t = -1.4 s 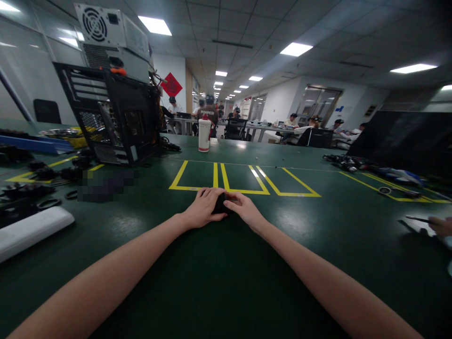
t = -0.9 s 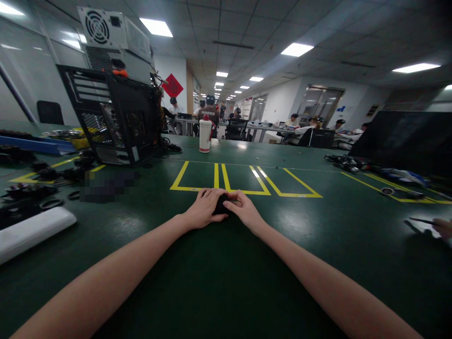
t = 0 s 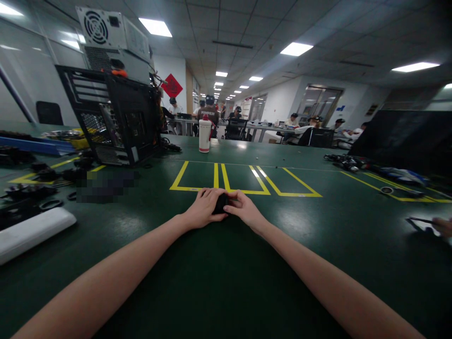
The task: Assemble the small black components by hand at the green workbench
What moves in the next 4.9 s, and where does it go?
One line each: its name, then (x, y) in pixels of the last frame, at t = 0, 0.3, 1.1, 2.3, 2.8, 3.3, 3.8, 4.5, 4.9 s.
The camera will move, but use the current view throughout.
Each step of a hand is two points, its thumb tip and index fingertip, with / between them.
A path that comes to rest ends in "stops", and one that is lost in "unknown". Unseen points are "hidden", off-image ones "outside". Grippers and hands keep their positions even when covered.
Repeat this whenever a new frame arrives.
right hand: (225, 208)/(227, 198) (226, 203)/(228, 197) (226, 202)/(226, 196) stops

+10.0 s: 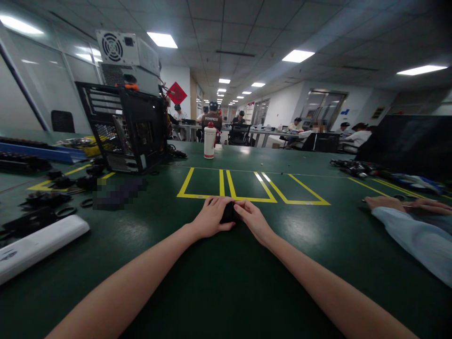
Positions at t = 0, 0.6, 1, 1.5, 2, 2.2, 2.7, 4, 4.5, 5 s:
right hand: (237, 208)/(234, 205) (237, 210)/(236, 207) (236, 212)/(235, 205) (236, 210)/(235, 204) (236, 207)/(234, 203) (236, 215)/(235, 205) (236, 210)/(234, 204) (234, 215)/(235, 206) (234, 217)/(234, 205) (235, 213)/(234, 205)

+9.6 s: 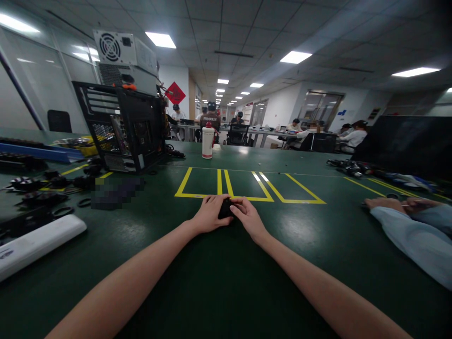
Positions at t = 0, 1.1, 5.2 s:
left hand: (232, 219)/(232, 199) (230, 208)/(230, 198) unknown
right hand: (234, 208)/(232, 202) (233, 215)/(230, 204) (248, 221)/(243, 219)

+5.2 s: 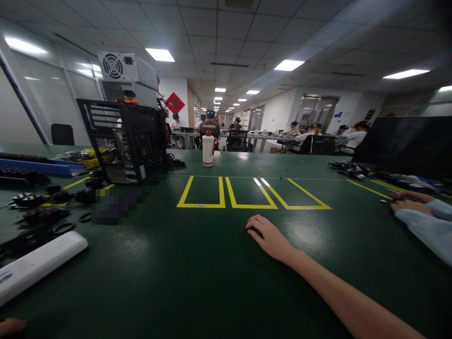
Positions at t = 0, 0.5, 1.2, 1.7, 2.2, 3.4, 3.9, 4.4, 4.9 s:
small black plastic component: hidden hidden (205, 236) (230, 210) (228, 211) (229, 216) stops
right hand: (252, 231)/(247, 229) (252, 232)/(247, 230) (238, 215)/(236, 217) (233, 208)/(233, 203) (233, 214)/(230, 206) (235, 220)/(232, 212) stops

